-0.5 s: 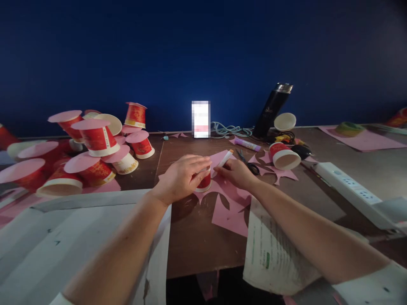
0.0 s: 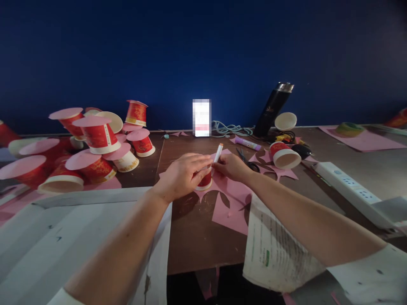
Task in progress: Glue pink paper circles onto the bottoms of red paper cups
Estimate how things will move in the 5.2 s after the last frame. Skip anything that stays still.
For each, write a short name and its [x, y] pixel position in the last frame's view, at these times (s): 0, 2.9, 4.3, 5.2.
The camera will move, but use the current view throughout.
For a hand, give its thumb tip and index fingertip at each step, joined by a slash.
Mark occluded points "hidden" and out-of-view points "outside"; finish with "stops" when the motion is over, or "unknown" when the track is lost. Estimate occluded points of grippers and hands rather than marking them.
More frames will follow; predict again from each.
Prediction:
white marker with orange end: [218, 155] hidden [207, 200] [249, 165]

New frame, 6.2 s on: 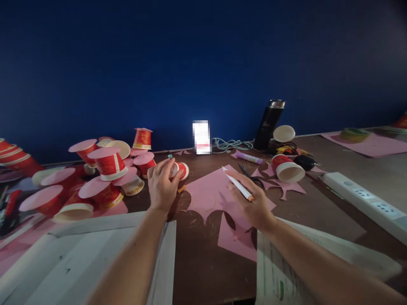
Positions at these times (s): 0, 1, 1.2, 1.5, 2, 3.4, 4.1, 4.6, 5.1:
red paper cup: [179, 171] [182, 166] [182, 164] [203, 170] [216, 177] [221, 181] [224, 178] [225, 180] [222, 182]
white marker with orange end: [238, 185] [236, 187] [238, 187] [241, 183] [248, 182] [250, 170] [247, 170] [245, 171] [245, 174]
left hand: [179, 170]/[176, 159] [181, 170]/[183, 159] [179, 169]/[178, 157] [191, 170]/[188, 168] [204, 182]/[198, 172] [205, 181]/[204, 189] [217, 189]/[222, 189] [225, 194]/[228, 193] [219, 191]/[222, 184]
right hand: [230, 185]/[226, 174] [228, 188]/[222, 177] [229, 186]/[223, 176] [234, 181]/[230, 171] [236, 180]/[237, 171] [246, 170]/[241, 162] [241, 172]/[240, 161] [238, 174]/[239, 161] [237, 176]/[237, 162]

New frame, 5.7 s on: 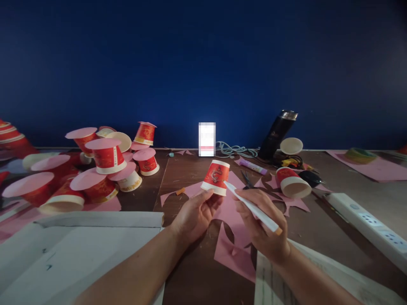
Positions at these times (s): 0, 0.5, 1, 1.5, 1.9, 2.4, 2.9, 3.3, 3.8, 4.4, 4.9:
right hand: [240, 205]/[237, 193] [235, 206]/[232, 195] [235, 205]/[232, 195] [236, 204]/[232, 194] [235, 204]/[231, 195] [235, 205]/[231, 196] [234, 206]/[230, 197] [233, 206]/[230, 198] [232, 207]/[229, 199] [240, 204]/[239, 196] [237, 201]/[236, 194]

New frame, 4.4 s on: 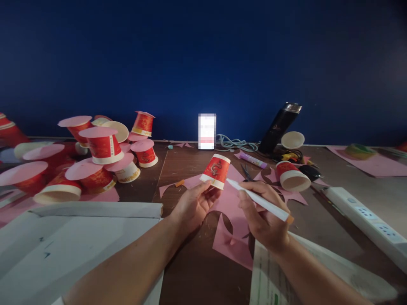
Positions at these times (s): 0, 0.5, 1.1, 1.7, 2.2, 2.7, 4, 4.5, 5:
white marker with orange end: [261, 202] [253, 197] [250, 197] [250, 197] [251, 197] [251, 198] [251, 197] [251, 197] [269, 190]
right hand: [240, 195]/[240, 187] [236, 193]/[236, 186] [235, 193]/[234, 186] [235, 193]/[233, 186] [236, 193]/[233, 186] [235, 194]/[234, 187] [236, 194]/[234, 188] [236, 193]/[234, 188] [254, 182]/[251, 170]

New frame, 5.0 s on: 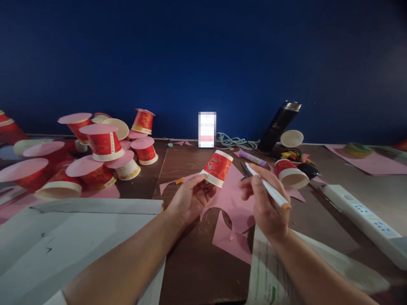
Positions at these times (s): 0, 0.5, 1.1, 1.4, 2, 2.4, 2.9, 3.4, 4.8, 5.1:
red paper cup: [218, 169] [229, 173] [215, 168] [215, 168] [217, 170] stops
white marker with orange end: [268, 186] [253, 181] [274, 180] [255, 190] [253, 191] [252, 192] [252, 192] [252, 192] [250, 194] [249, 196]
left hand: [204, 176]/[205, 174] [213, 180]/[218, 179] [212, 182]/[213, 181] [213, 182]/[213, 181] [216, 184]/[217, 183] [217, 183]/[217, 182] [217, 183]/[216, 181] [217, 184]/[216, 182] [223, 185]/[225, 191] unknown
right hand: [254, 179]/[251, 167] [239, 175]/[233, 169] [258, 177]/[255, 164] [238, 190]/[234, 179] [236, 189]/[231, 180] [235, 189]/[230, 181] [235, 190]/[229, 185] [234, 189]/[229, 187] [235, 191]/[230, 181] [234, 191]/[229, 182]

